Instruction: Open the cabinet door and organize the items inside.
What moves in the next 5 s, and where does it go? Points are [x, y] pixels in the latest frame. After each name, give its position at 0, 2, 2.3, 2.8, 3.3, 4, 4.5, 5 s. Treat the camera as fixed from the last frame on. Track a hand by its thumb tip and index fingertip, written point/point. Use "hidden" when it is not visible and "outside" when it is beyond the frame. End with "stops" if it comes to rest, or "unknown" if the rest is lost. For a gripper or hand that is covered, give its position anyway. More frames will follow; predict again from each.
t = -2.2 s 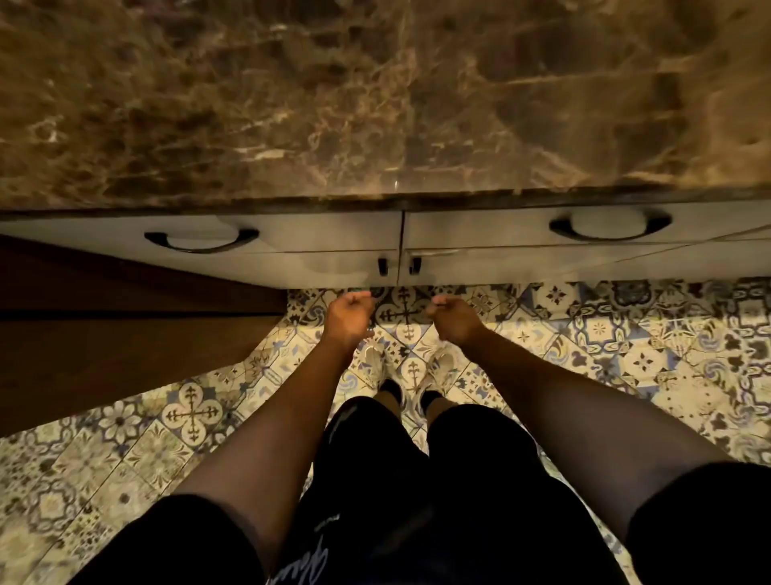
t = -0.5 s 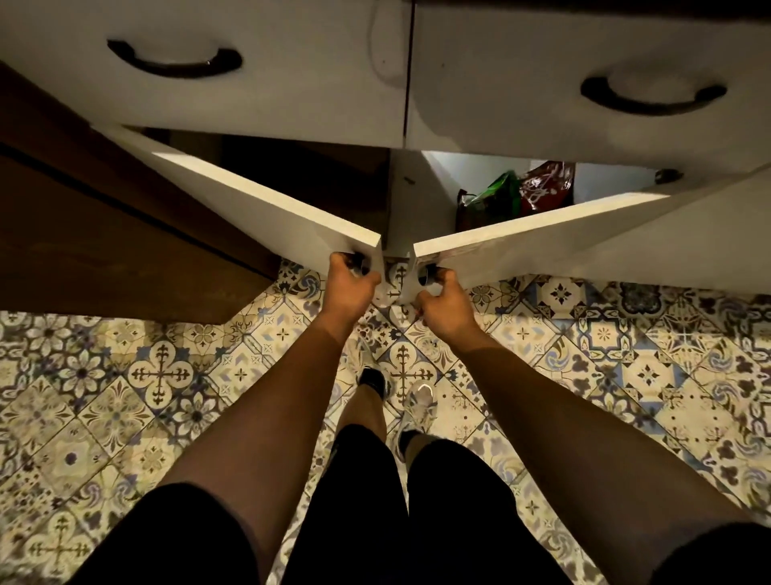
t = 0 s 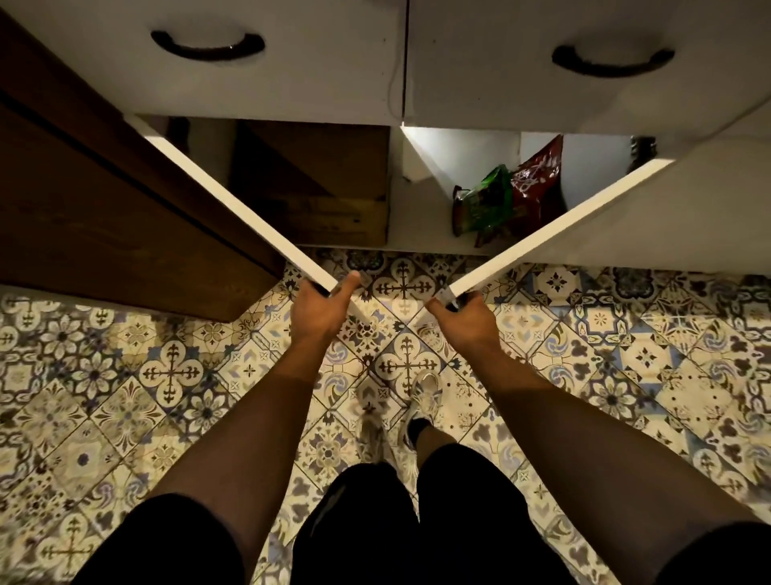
white cabinet door: [247, 227] [211, 268] stops
white cabinet door: [548, 235] [616, 285] [634, 298] stops
green food bag: [484, 201] [484, 201] [484, 201] [484, 201] [484, 201] [484, 201] [491, 200] [493, 172]
large red food bag: [534, 187] [534, 187] [534, 187] [534, 187] [534, 187] [534, 187] [550, 207] [549, 175]
left hand: [357, 273]/[329, 282] [227, 363]/[260, 375] [292, 346]/[307, 361] [353, 320]/[356, 332] [422, 303]/[423, 311] [466, 249]/[456, 235] [483, 228]/[473, 199] [485, 197]/[476, 172]
right hand: [428, 297]/[454, 296] [649, 425]/[647, 422] [662, 429]/[661, 418] [576, 388]/[586, 395] [509, 336]/[517, 345] [497, 251]/[495, 253] [498, 223]/[506, 228] [496, 193]/[505, 197]

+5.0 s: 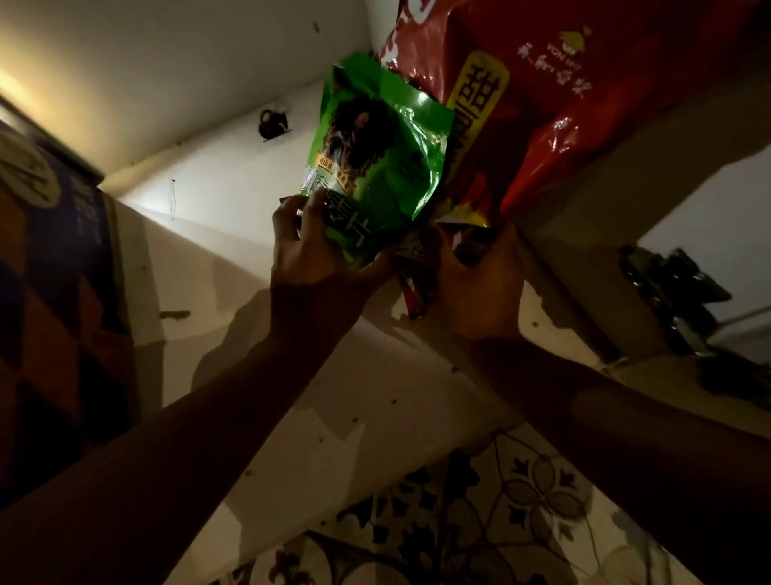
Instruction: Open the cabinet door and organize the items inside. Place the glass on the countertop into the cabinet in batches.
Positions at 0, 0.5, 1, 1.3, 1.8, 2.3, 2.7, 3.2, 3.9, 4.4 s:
green food bag: [371, 163] [328, 86] [305, 55] [301, 64] [299, 92] [299, 92] [299, 92] [299, 92] hidden hidden
large red food bag: [530, 109] [464, 46] [449, 14] [443, 18] [376, 151] [376, 151] [376, 151] [376, 151] hidden hidden
left hand: [394, 250]/[328, 194] [347, 167]/[292, 122] [314, 138]/[283, 95] [320, 158]/[263, 117] [343, 284]/[293, 246] [444, 509]/[377, 440] outside unknown
right hand: [422, 220]/[454, 220] [388, 166]/[411, 145] [366, 150]/[381, 134] [353, 164]/[374, 148] [356, 287]/[380, 248] [469, 532]/[478, 447] unknown

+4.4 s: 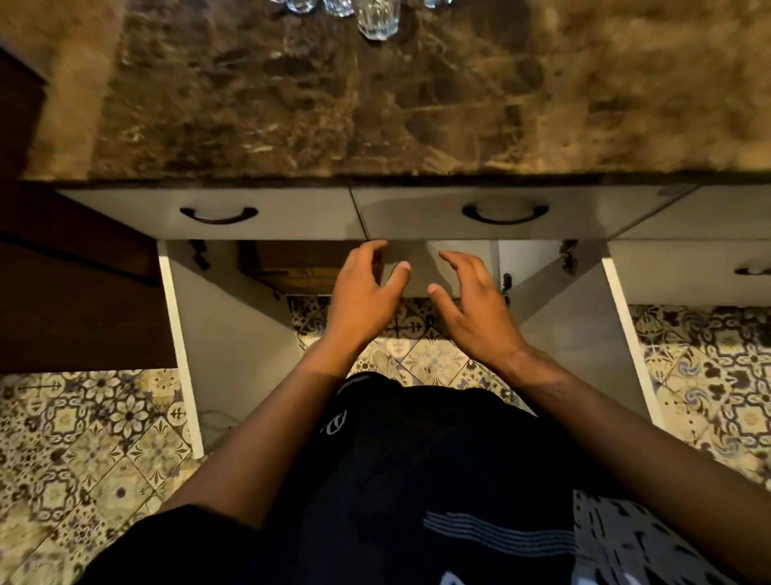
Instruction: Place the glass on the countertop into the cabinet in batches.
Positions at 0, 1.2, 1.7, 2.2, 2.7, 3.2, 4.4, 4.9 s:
tall clear glass: hidden outside outside outside outside outside [304, 57] [273, 112]
tall clear glass: hidden outside outside outside outside outside [435, 48] [414, 106]
left hand: [405, 261]/[386, 241] [292, 46]/[274, 20] outside outside outside outside [335, 83]/[300, 59] [311, 138]/[270, 112]
right hand: [434, 283]/[444, 249] [404, 44]/[424, 8] outside outside outside outside [405, 86]/[443, 37] [381, 143]/[419, 95]

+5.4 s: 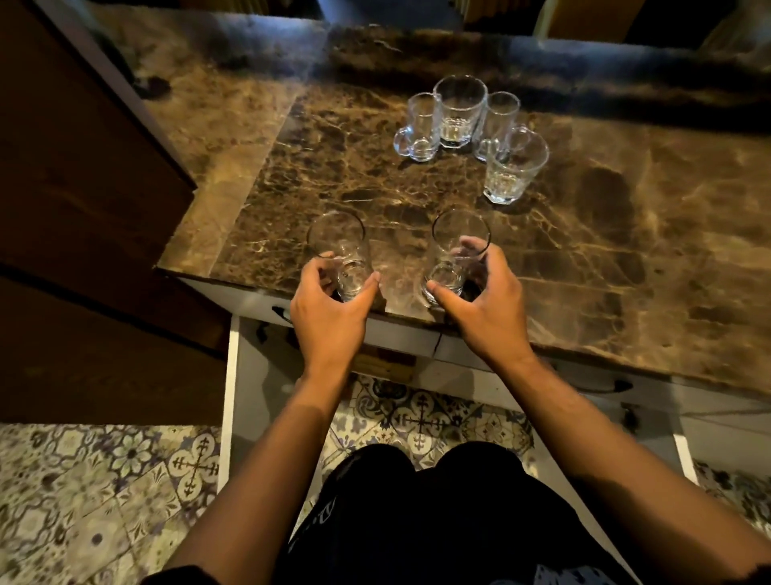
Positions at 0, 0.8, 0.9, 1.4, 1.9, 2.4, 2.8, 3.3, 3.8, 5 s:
tall clear glass: [342, 255] [253, 189] stops
tall clear glass: [454, 256] [343, 206] [339, 201] [309, 191] [295, 188] stops
left hand: [378, 272]/[339, 254] [284, 209]/[256, 192] [282, 207]/[254, 190] [278, 210]/[251, 185] [277, 215]/[251, 181] [268, 223]/[248, 203] [305, 272]/[296, 259] [423, 253]/[411, 234] [422, 171]/[397, 149] [440, 138]/[414, 116]
right hand: [428, 285]/[459, 240] [324, 232]/[357, 195] [317, 227]/[350, 191] [293, 220]/[323, 182] [277, 217]/[309, 181] [305, 233]/[335, 190] [386, 259]/[404, 226] [504, 261]/[527, 229] [561, 198]/[569, 171] [497, 153]/[502, 112]

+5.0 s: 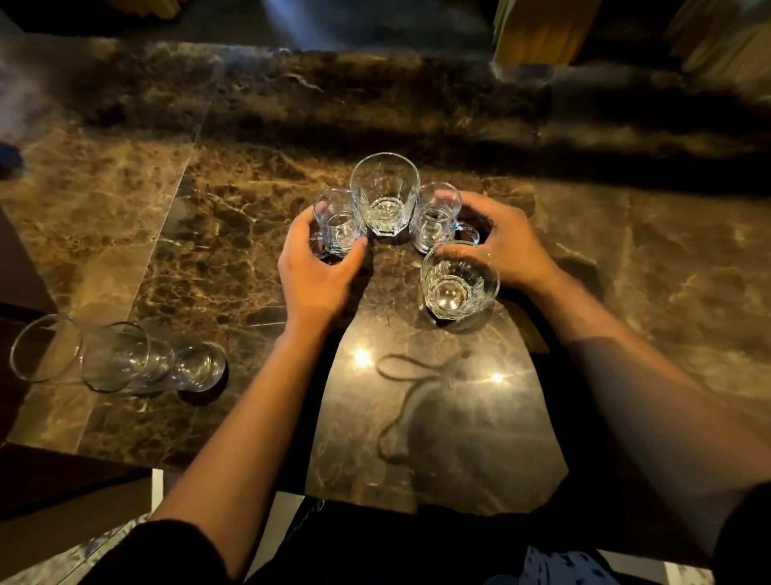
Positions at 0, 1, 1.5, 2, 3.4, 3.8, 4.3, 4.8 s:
small glass mug with handle: [339, 221] [317, 332] [282, 370] [247, 388] [217, 381] stops
small glass mug with handle: [435, 217] [534, 317] [442, 379] [329, 392] [275, 390] stops
left hand: [361, 240]/[325, 209] [348, 346]/[304, 318] [311, 384]/[267, 353] [281, 404]/[229, 374] [245, 406]/[200, 393] [237, 421]/[185, 404] [306, 481]/[306, 471] [396, 378]/[370, 338]
right hand: [435, 255]/[439, 197] [513, 346]/[542, 297] [417, 402]/[451, 356] [308, 414]/[351, 357] [284, 430]/[295, 358] [288, 432]/[301, 356] [385, 419]/[385, 380] [444, 363]/[513, 307]

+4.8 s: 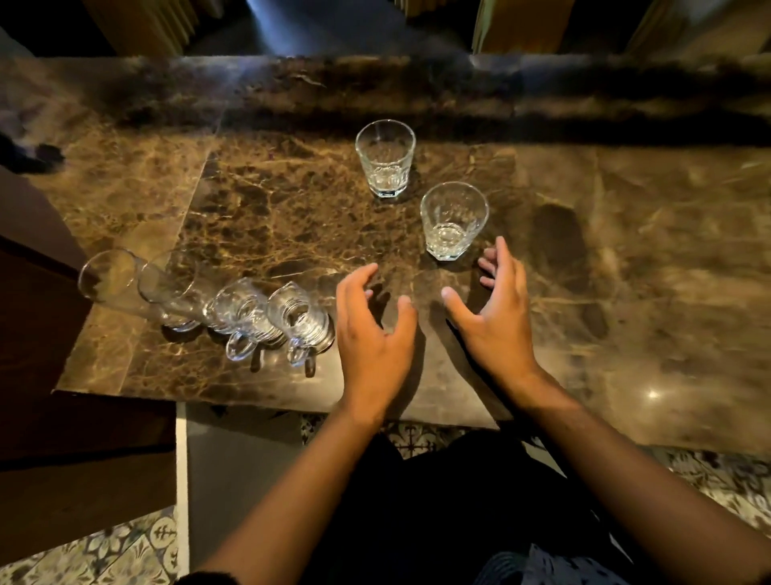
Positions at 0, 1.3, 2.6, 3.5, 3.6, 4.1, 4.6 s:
faceted glass tumbler: [387, 158] [387, 166] [396, 315] [363, 311] stops
faceted glass tumbler: [453, 221] [459, 217] [474, 323] [434, 321] [429, 319] stops
left hand: [404, 296]/[380, 264] [414, 182]/[364, 162] [420, 343]/[363, 301] [367, 356]/[340, 338] stops
right hand: [445, 290]/[501, 238] [439, 249]/[474, 190] [443, 355]/[491, 298] [414, 356]/[458, 294] [412, 355]/[455, 294] [412, 351]/[457, 289] [420, 353]/[460, 298]

